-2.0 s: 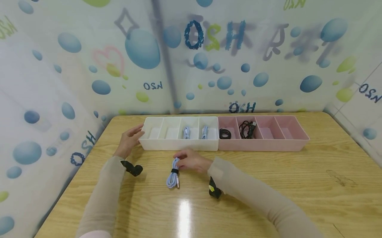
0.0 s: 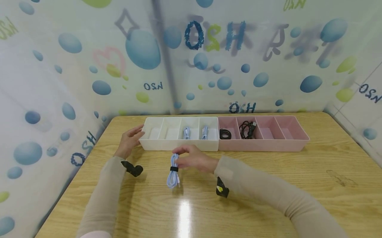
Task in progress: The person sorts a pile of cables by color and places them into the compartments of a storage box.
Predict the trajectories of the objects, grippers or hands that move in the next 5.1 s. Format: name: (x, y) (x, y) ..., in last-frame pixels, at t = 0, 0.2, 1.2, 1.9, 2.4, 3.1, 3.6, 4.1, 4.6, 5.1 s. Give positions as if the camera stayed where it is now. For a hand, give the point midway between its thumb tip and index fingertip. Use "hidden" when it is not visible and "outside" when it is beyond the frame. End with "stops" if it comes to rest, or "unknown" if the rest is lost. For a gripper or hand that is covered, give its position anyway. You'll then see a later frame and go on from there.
light blue coiled cable with black strap: (174, 172) (171, 171) (167, 149) (168, 136) (167, 132) (166, 129) (167, 125) (167, 125) (168, 128) (166, 131)
right hand: (171, 158) (168, 157) (164, 136) (166, 124) (165, 120) (165, 117) (165, 114) (166, 114) (167, 117) (164, 122)

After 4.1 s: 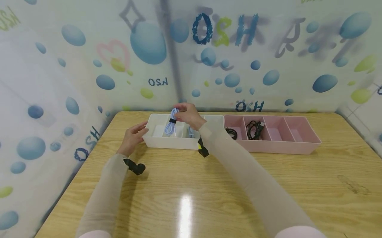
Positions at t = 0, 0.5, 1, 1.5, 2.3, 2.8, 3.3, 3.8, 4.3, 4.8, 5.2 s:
light blue coiled cable with black strap: (172, 122) (173, 126) (170, 129) stops
right hand: (171, 111) (172, 115) (169, 119) (167, 120) stops

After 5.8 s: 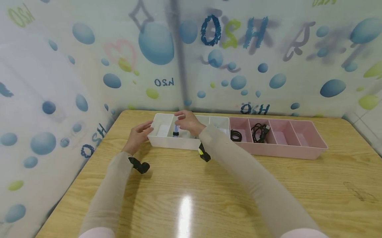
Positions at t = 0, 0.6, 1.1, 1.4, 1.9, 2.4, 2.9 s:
right hand: (171, 119) (174, 119) (175, 127) (179, 134) (194, 143) (219, 148) (239, 151)

